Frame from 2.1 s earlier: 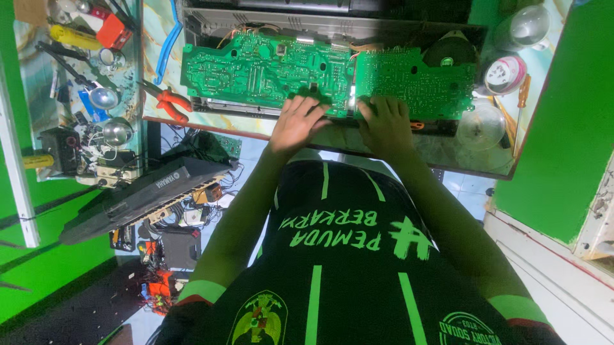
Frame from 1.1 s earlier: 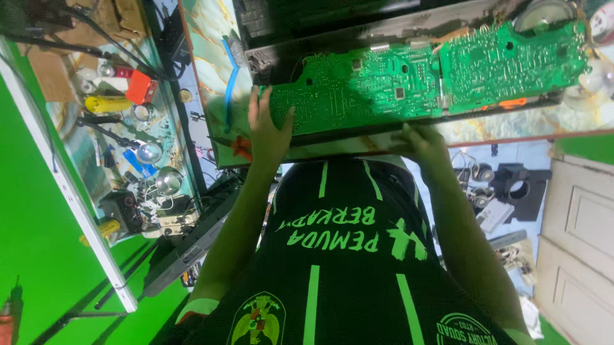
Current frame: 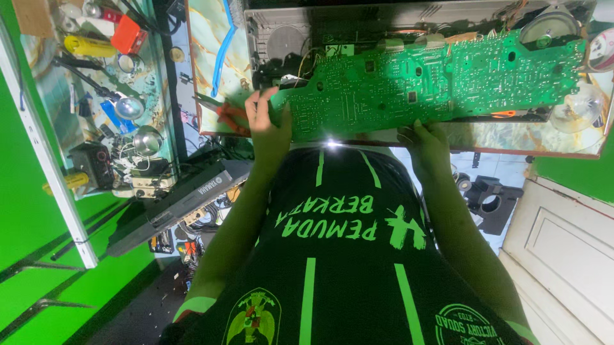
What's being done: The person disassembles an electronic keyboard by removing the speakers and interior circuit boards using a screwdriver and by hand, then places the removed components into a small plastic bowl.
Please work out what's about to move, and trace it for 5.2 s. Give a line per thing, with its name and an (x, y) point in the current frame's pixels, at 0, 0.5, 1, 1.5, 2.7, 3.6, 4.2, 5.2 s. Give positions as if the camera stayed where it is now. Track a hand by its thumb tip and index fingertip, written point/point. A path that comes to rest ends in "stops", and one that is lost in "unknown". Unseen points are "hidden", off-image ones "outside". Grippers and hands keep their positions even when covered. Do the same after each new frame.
round speaker with metal frame: hidden hidden hidden (295, 82) (283, 41) (292, 44) (288, 48) (296, 52)
left hand: (286, 107)/(274, 90) (282, 99)/(267, 79) (290, 77)/(288, 87) (298, 92)/(294, 76) (263, 43)/(264, 33) (272, 35)/(266, 23) (273, 46)/(262, 28) (279, 56)/(268, 48)
right hand: (418, 122)/(414, 121) (366, 106)/(368, 107) (306, 79)/(308, 72) (306, 78)/(311, 77) (314, 52)/(314, 46) (314, 52)/(322, 51) (316, 42)/(315, 32) (331, 48)/(336, 40)

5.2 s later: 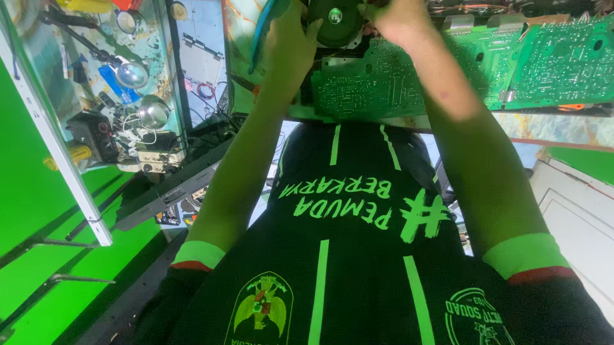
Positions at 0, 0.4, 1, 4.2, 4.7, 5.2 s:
round speaker with metal frame: (335, 16) (337, 20) (336, 22) hidden (341, 31) (340, 29)
right hand: (374, 12)/(380, 2) (365, 8)/(376, 19) (365, 16)/(375, 12) unknown

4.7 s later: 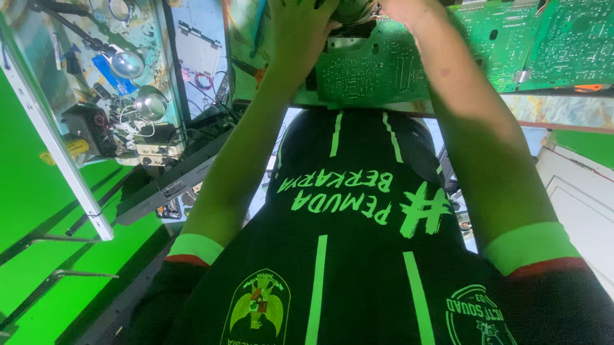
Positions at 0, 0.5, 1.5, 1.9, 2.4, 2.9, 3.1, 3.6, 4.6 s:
long green circuit board: (485, 50) (485, 50) (485, 50) (485, 50) (430, 45) (425, 48) (425, 48) (430, 45) (465, 33)
round speaker with metal frame: (350, 7) (349, 6) outside stops
left hand: (339, 20)/outside (335, 18)/outside (317, 66)/(302, 63) (385, 46)/(389, 25) (491, 48)/outside outside outside outside outside

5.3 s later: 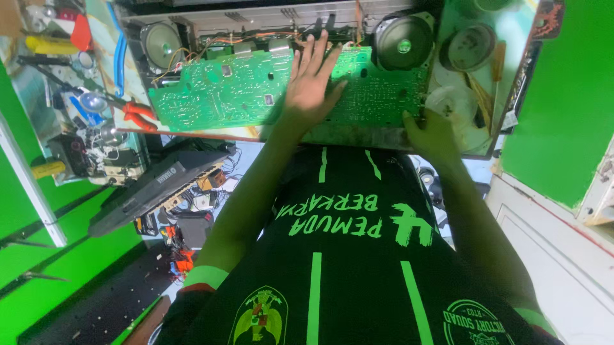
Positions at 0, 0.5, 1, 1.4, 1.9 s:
long green circuit board: (286, 92) (255, 88) (255, 88) (282, 97) (281, 100)
left hand: (345, 82)/(338, 45) (269, 96)/(257, 70) (218, 102)/(203, 76) (230, 104)/(222, 84) (217, 99)/(216, 89)
right hand: (406, 115)/(409, 122) (349, 112)/(366, 104) (258, 102)/(269, 71) (259, 84)/(268, 63) (258, 86)/(269, 69)

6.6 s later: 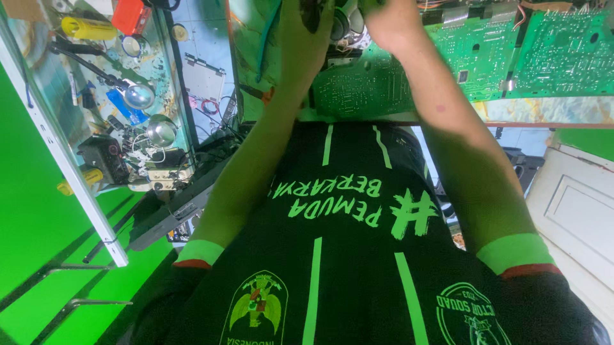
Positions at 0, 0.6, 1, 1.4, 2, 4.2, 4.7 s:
round speaker with metal frame: (338, 19) (339, 22) (332, 12) (340, 20) (343, 24) (351, 35) (349, 28)
left hand: (331, 7)/outside (310, 5)/outside (300, 0)/outside (311, 0)/outside outside (345, 39)/(341, 20) unknown

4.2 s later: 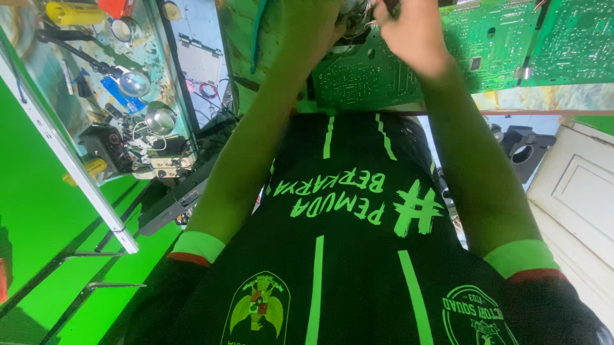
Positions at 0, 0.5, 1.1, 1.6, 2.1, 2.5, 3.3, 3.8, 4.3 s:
round speaker with metal frame: (354, 14) (352, 7) outside outside outside outside outside outside outside

